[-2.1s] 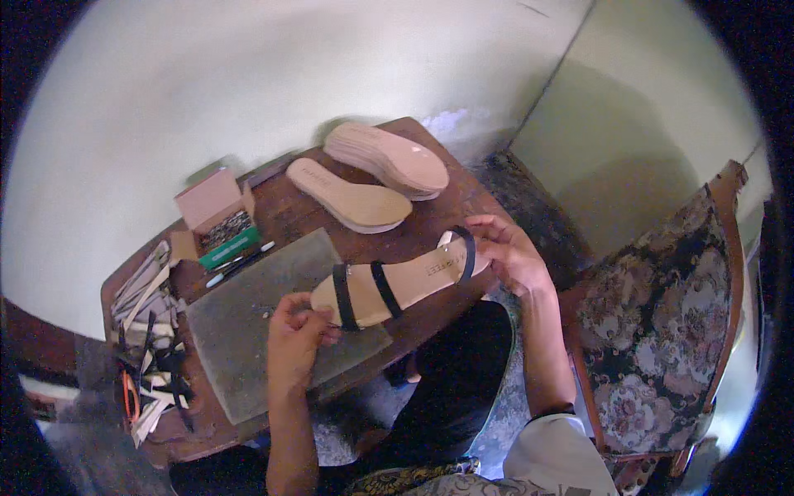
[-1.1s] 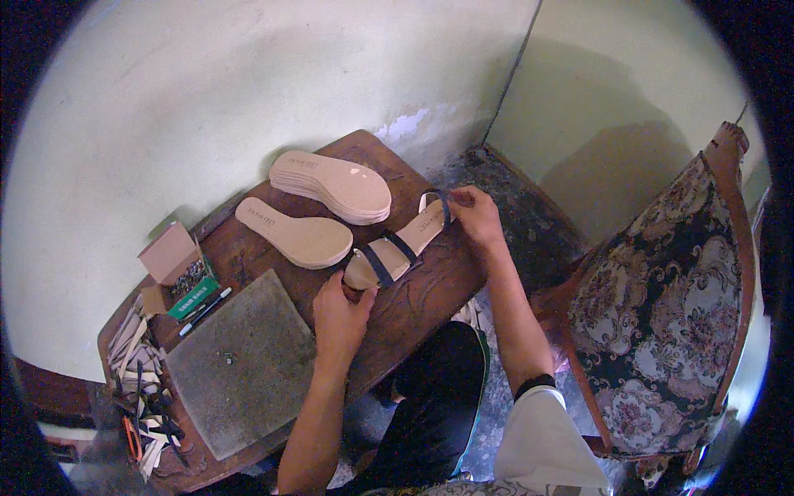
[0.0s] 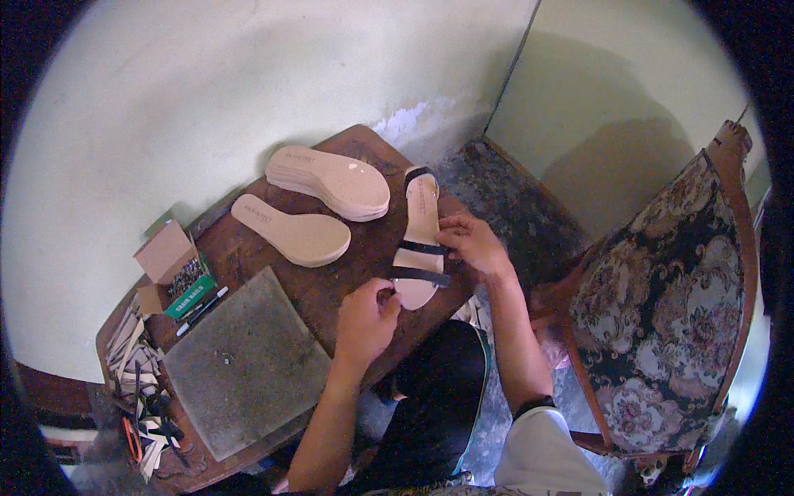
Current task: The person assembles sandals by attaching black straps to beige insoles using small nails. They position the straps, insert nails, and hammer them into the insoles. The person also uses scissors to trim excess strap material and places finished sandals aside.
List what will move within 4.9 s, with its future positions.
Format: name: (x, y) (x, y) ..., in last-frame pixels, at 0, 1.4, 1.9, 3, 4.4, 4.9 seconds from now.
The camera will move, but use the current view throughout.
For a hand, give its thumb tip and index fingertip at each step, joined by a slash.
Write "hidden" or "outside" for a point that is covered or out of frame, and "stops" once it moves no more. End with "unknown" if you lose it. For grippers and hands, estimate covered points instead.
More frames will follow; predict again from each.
sandal with black straps: (421, 242) (393, 170) (388, 166) (381, 165) stops
tall stack of beige insoles: (330, 186) (330, 186) (330, 186) (312, 193) (296, 191) (297, 193)
short stack of beige insoles: (292, 232) (292, 232) (292, 232) (267, 230) stops
beige insole with pale spot: (333, 176) (333, 176) (333, 176) (308, 186) (297, 187) (297, 190)
left hand: (398, 297)/(391, 286) (413, 238)/(391, 215) (415, 242)/(404, 218) (290, 261)/(285, 254) (311, 269)/(272, 247) (314, 266)/(271, 236)
right hand: (438, 235)/(439, 226) (417, 189)/(422, 170) (418, 197)/(425, 159) (349, 250)/(340, 189) (312, 246)/(308, 193) (396, 208)/(419, 179)

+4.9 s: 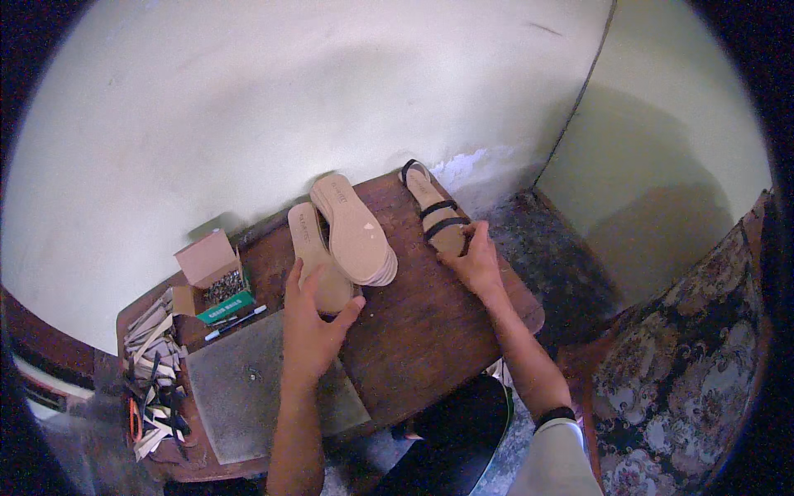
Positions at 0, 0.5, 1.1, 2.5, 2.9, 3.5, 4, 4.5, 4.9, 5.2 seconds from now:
beige insole with pale spot: (352, 227) (352, 227) (352, 227) (269, 391) (287, 402) stops
black strap: hidden hidden (173, 425) (173, 425) (173, 425) (167, 413) (169, 419) (227, 423) (246, 423) (248, 415)
left hand: (359, 304)/(320, 267) (316, 332)/(292, 302) (233, 409)/(230, 398) (202, 385)/(207, 376) (243, 432)/(221, 400) (179, 436)/(172, 427) (172, 435)/(169, 430) (208, 436)/(211, 439) (237, 428)/(238, 428) (217, 418)/(224, 422)
right hand: (444, 255)/(471, 229) (439, 249)/(457, 225) (280, 337)/(286, 320) (327, 423)/(288, 381) (340, 412)/(302, 383) (203, 411)/(191, 400) (178, 411)/(170, 408) (250, 411)/(259, 404) (255, 413)/(260, 403) (278, 408)/(282, 402)

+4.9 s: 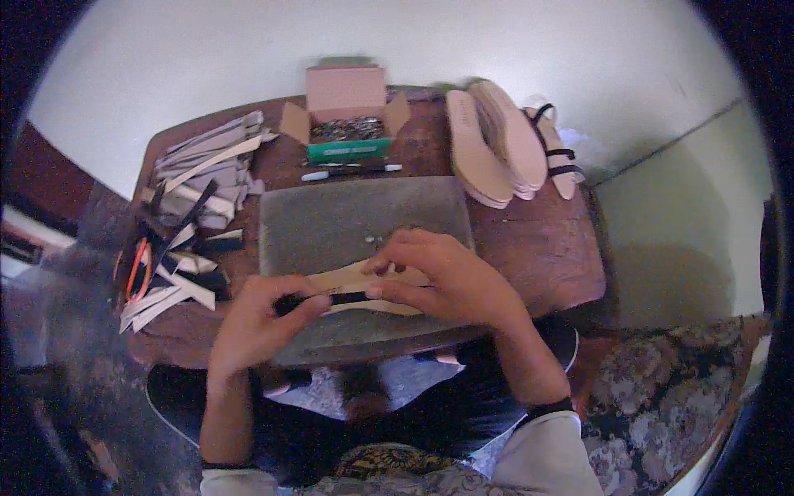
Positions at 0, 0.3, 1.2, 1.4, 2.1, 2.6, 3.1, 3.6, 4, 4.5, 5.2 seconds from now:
beige insole with pale spot: (362, 285) (362, 285) (378, 287) (375, 283) (366, 289) (366, 309) (363, 312) (358, 312) (357, 320) (347, 305) (356, 313)
black strap: (347, 298) (351, 286) (386, 224) (386, 188) (454, 189) (439, 190) (402, 202) (396, 204) (389, 206) (354, 202) (368, 207)
left hand: (325, 303)/(320, 303) (297, 285)/(299, 291) (311, 310)/(302, 284) (305, 306)/(302, 281) (371, 289)/(350, 265) (365, 306)/(364, 287) (367, 301)/(376, 274) (365, 293)/(372, 274) (376, 291)/(376, 281) (347, 279)/(346, 268) (364, 285)/(364, 270)
right hand: (377, 284)/(381, 273) (405, 284)/(403, 279) (376, 246)/(367, 242) (379, 206)/(373, 206) (448, 211)/(442, 189) (424, 217)/(429, 181) (396, 240)/(390, 207) (388, 245)/(384, 212) (384, 259)/(379, 214) (397, 235)/(393, 221) (395, 251)/(392, 245)

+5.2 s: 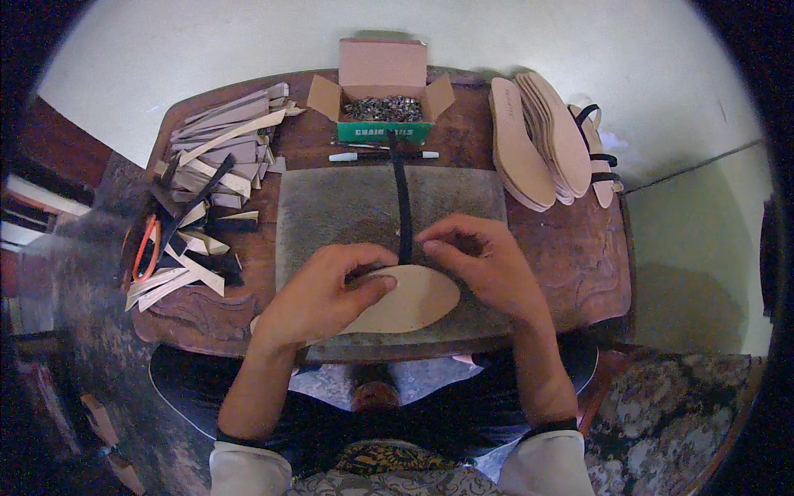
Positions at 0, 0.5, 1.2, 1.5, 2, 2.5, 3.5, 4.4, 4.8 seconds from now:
black strap: (403, 198) (413, 201) (401, 211) (399, 209) (413, 207) (415, 209) (424, 191) (393, 189) (396, 186)
left hand: (391, 284)/(392, 266) (395, 288)/(397, 273) (387, 288)/(394, 272) (389, 285)/(395, 271) (390, 283)/(398, 266) (390, 282)/(399, 257) (391, 277)/(397, 255) (393, 269)/(391, 259) (392, 268)/(392, 259)
right hand: (429, 250)/(425, 242) (419, 261)/(417, 263) (439, 252)/(433, 243) (431, 261)/(427, 252) (424, 263)/(420, 257) (434, 276)/(428, 263) (417, 283)/(420, 269) stops

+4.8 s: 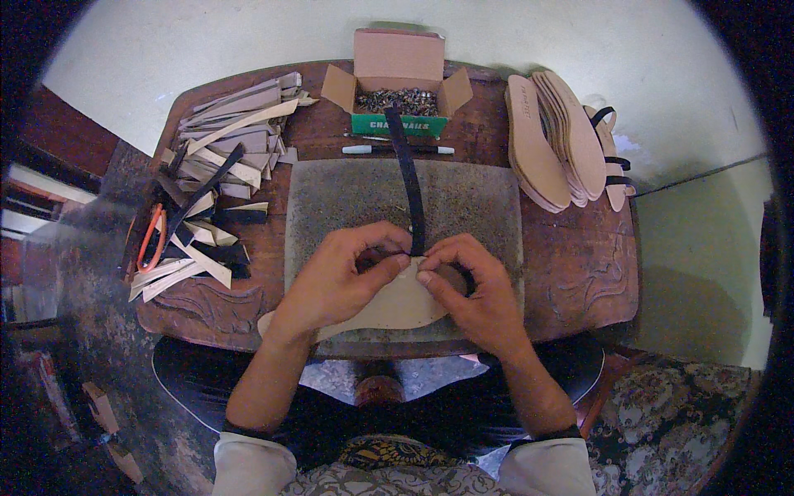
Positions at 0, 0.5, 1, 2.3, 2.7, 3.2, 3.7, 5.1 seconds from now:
beige insole with pale spot: (378, 304) (380, 304) (379, 305) (380, 307) (379, 307) (381, 311) (380, 311) (395, 322)
black strap: (411, 181) (404, 188) (426, 190) (421, 211) (421, 183) (417, 185) (419, 183) (419, 195)
left hand: (403, 264)/(404, 254) (402, 262)/(403, 256) (401, 261)/(402, 254) (399, 263)/(398, 255) (402, 261)/(401, 253) (400, 263)/(402, 255) (403, 263)/(402, 254) (399, 282)/(401, 265)
right hand: (426, 278)/(432, 267) (424, 276)/(425, 251) (422, 276)/(423, 253) (417, 268)/(424, 261) (417, 266)/(422, 256) (417, 267)/(427, 259) (419, 269)/(425, 257) (419, 275)/(426, 272)

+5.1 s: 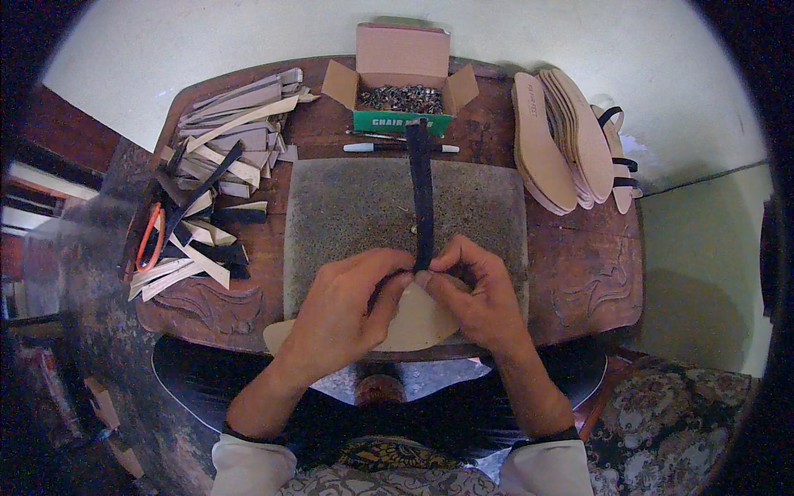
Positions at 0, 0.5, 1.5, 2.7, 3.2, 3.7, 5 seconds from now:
black strap: (423, 196) (409, 184) (406, 198) (409, 192) (392, 196) (400, 194) (402, 186)
left hand: (401, 285)/(404, 267) (400, 278)/(401, 260) (398, 272)/(399, 255) (406, 267)/(407, 255) (409, 258)/(404, 260) (410, 260)/(406, 262) (407, 268)/(404, 260)
right hand: (422, 278)/(430, 275) (422, 280)/(425, 264) (420, 279)/(422, 261) (445, 278)/(446, 262) (435, 281)/(433, 267) (433, 281)/(431, 271) (427, 275)/(426, 260)

